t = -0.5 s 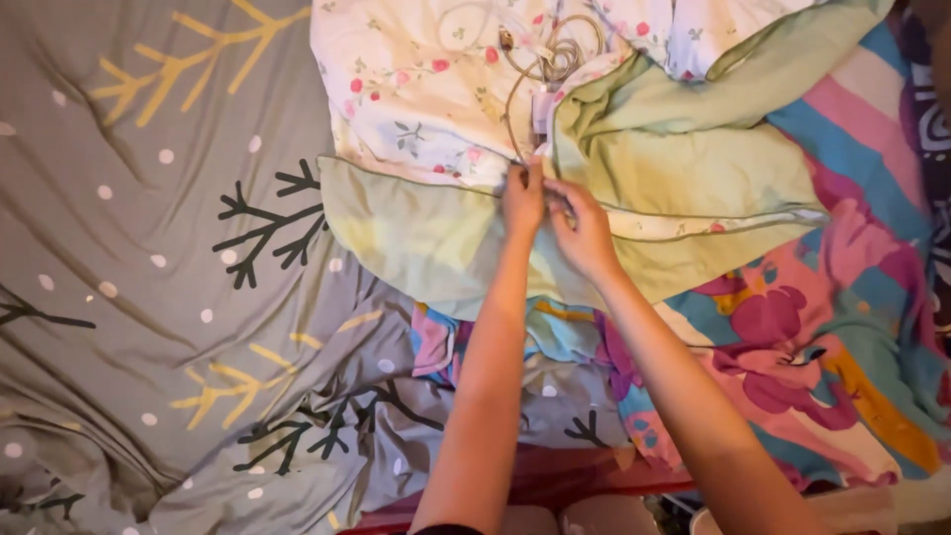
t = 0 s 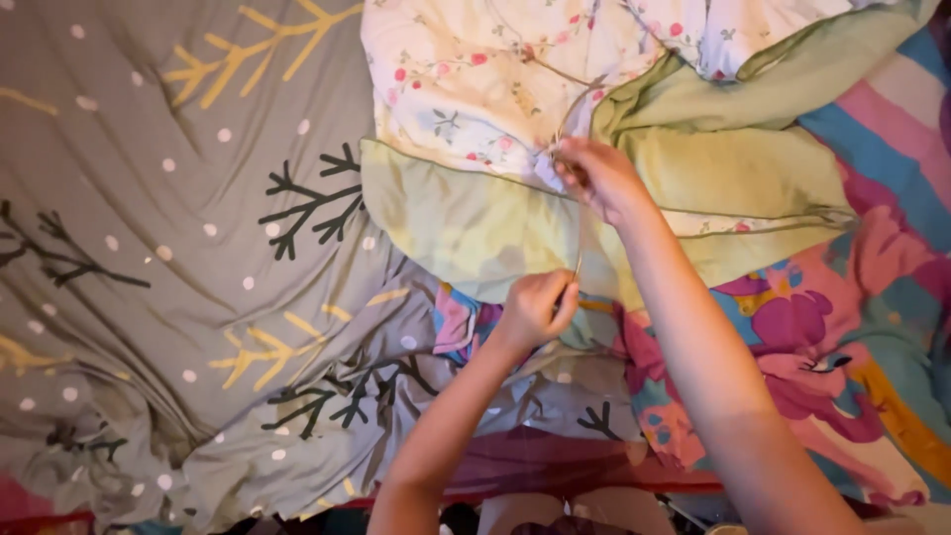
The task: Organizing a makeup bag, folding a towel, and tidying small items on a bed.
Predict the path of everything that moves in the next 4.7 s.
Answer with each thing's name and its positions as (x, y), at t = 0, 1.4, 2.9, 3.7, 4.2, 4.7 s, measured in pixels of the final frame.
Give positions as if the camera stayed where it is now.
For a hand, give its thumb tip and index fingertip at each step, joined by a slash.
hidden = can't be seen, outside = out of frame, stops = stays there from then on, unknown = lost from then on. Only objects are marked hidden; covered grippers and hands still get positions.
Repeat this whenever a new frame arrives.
white charger with cable: (550, 168) (611, 338) (394, 268) (599, 291) (567, 269) (555, 259)
tangled beige cable: (565, 92) (651, 324) (843, 327) stops
left hand: (575, 284)/(572, 284) (613, 362)/(624, 370) (348, 265)/(361, 259) (582, 273)/(610, 268) (570, 299)/(556, 275) (556, 277)/(539, 257)
right hand: (573, 144)/(562, 145) (629, 228)/(640, 221) (639, 299)/(648, 275) (646, 367)/(645, 343) (648, 264)/(649, 263) (640, 296)/(626, 300)

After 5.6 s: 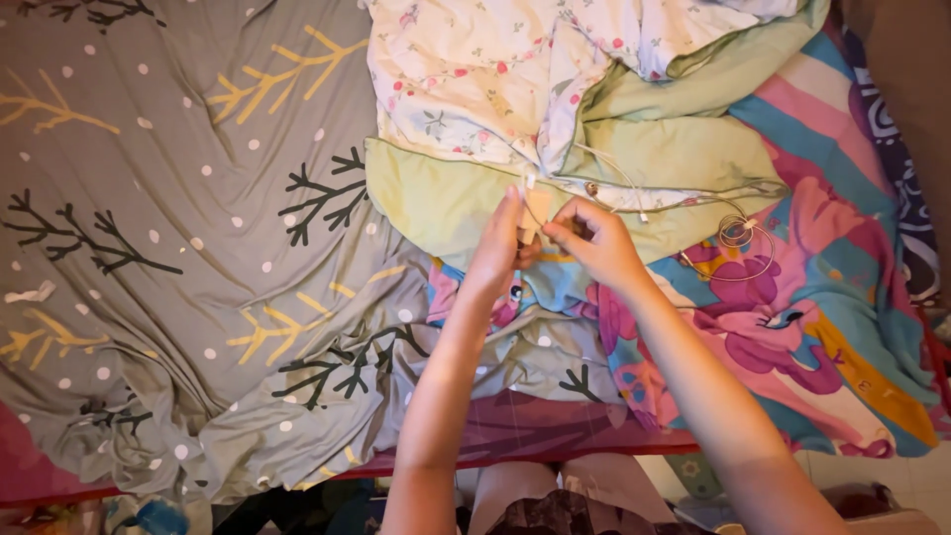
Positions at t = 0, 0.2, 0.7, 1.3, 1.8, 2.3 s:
white charger with cable: (532, 211) (526, 219) (538, 225) (517, 195) (565, 239) (533, 208)
left hand: (515, 196)/(536, 206) (547, 229)/(541, 221) (551, 238)/(525, 204) (531, 217)/(514, 186) (538, 253)/(549, 218) (535, 221)/(524, 180)
right hand: (551, 228)/(557, 229) (562, 231)/(573, 235) (538, 210)/(547, 209) (555, 206)/(559, 212) (556, 219)/(559, 214) (540, 205)/(544, 196)

